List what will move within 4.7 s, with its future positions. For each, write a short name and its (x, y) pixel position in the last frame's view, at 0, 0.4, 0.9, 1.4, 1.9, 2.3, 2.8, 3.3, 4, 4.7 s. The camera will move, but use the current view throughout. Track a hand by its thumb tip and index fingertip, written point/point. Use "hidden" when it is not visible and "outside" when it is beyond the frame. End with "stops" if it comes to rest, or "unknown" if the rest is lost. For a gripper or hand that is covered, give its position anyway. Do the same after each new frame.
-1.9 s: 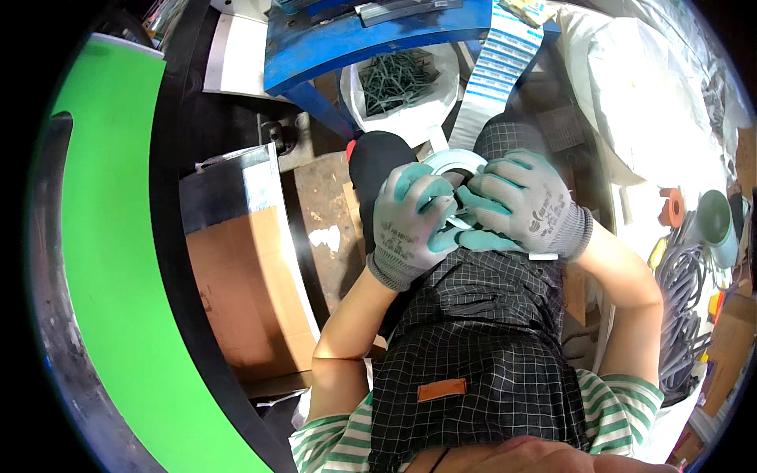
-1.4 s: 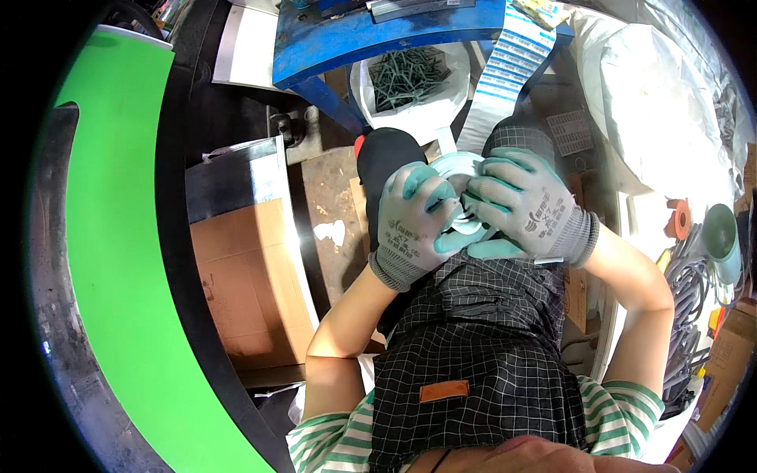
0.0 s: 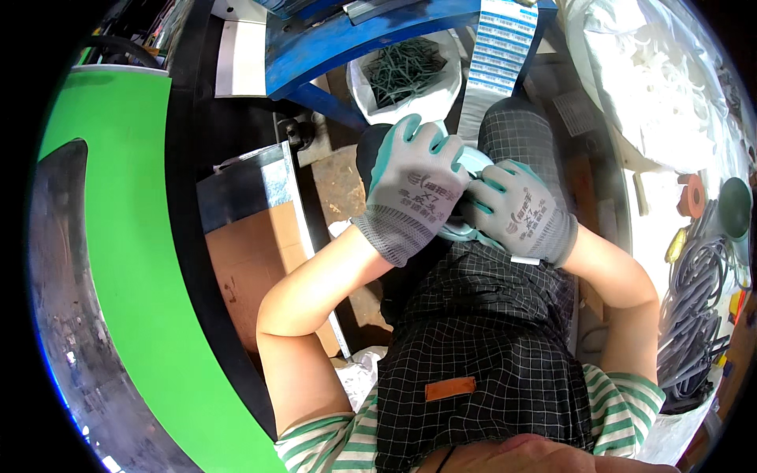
mint green thermos shell: (466, 183) (470, 184) (481, 170) (490, 178) (505, 208) (475, 190) (468, 198) (466, 197) (515, 188) hidden
blue and white barcode sticker: hidden hidden hidden hidden hidden (421, 181) (413, 191) (425, 179) (452, 129) hidden
left hand: (442, 172)/(446, 163) (451, 182)/(464, 165) (484, 218)/(484, 193) (477, 227)/(480, 224) (541, 287)/(541, 278) (406, 192)/(405, 185) (397, 199)/(397, 193) (390, 192)/(360, 177) (420, 132)/(389, 98) (454, 82)/(433, 62)
right hand: (480, 222)/(477, 211) (478, 217)/(476, 210) (472, 214)/(466, 186) (478, 217)/(486, 191) (616, 266)/(590, 248) (558, 290)/(582, 230) (542, 295)/(574, 236) (540, 293)/(573, 233) (540, 277)/(591, 220) (712, 144)/(705, 106)

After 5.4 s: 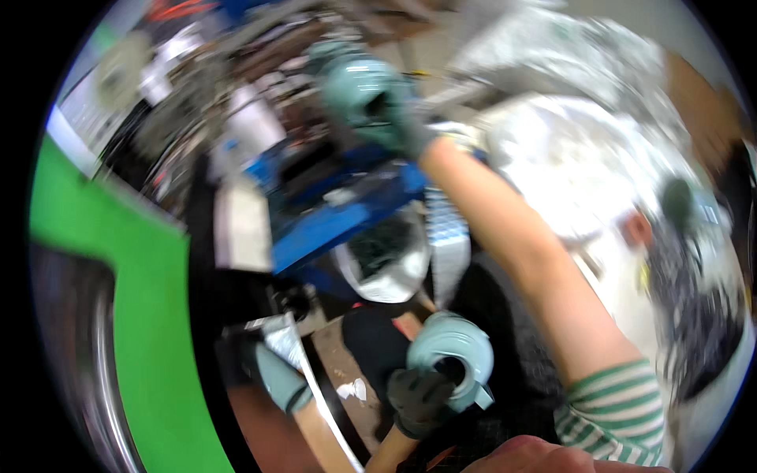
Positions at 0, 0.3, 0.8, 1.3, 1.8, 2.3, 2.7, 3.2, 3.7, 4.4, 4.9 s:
mint green thermos shell: (358, 89) (316, 125) stops
mint green thermos shell: (451, 358) (452, 356) (483, 356) (488, 357) (494, 356) (460, 353) (471, 361) (470, 378) (454, 381) (459, 381) (456, 375)
gray curved plastic handle: hidden hidden hidden (706, 256) (486, 271) (327, 249) (382, 269) (573, 346) (393, 281) (397, 303) (419, 284)
left hand: (452, 394)/(447, 390) (442, 392)/(425, 394) (467, 398)/(459, 395) (470, 398)/(472, 374) (410, 334)/(355, 301) (335, 319)/(346, 327) (390, 314)/(405, 322) (490, 385)/(485, 371) (360, 354)/(364, 343) (475, 443)/(467, 411) (442, 418)/(443, 405)
right hand: (374, 84)/(354, 89) (469, 252)/(469, 228) (686, 269)/(695, 279) (698, 266)/(705, 268) (540, 297)/(543, 270) (471, 392)/(460, 350) (504, 388)/(492, 335) (505, 397)/(486, 356) (445, 308)/(444, 261) (459, 331)/(439, 293) (464, 300)/(445, 280)

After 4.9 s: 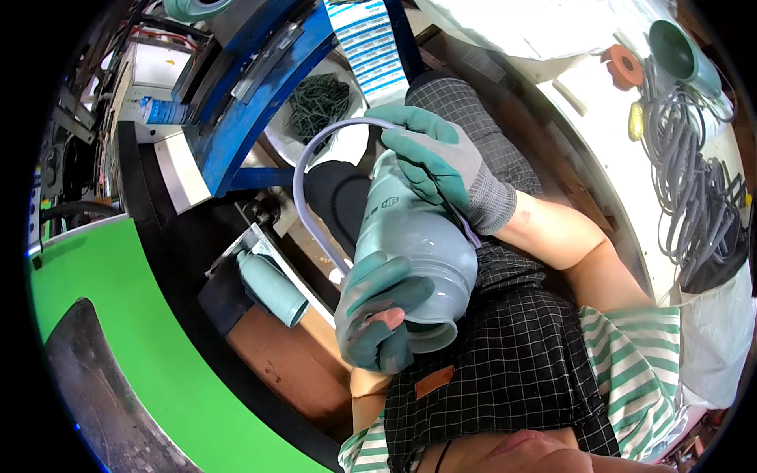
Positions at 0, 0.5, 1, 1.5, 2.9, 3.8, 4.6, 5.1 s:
mint green thermos shell: (414, 248) (369, 226) hidden (714, 127) stops
mint green thermos shell: (272, 290) (272, 290) (272, 290) (272, 290) (439, 149) (418, 194) (426, 210) (408, 208)
gray curved plastic handle: (319, 140) (212, 299) hidden hidden hidden hidden hidden hidden
left hand: (400, 315)/(393, 300) (233, 329)/(204, 291) (275, 241)/(256, 194) (318, 206)/(299, 201) (345, 221)/(288, 202) (410, 242)/(399, 224) (426, 265)/(328, 217) (434, 233)/(424, 187)
right hand: (391, 146)/(366, 123) (450, 113)/(445, 94) unknown

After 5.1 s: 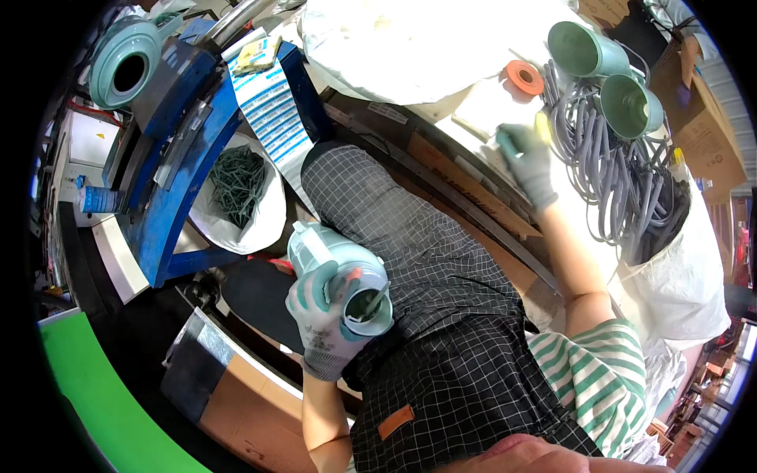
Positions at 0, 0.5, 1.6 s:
mint green thermos shell: (339, 274) (293, 249) (307, 238)
yellow-handled knife: (543, 128) (543, 129) (467, 253)
left hand: (368, 305)/(346, 267) (337, 273)/(299, 262) (367, 260)/(357, 247)
right hand: (489, 143)/(493, 132) (544, 137)/(547, 117) (474, 263)/(463, 246)

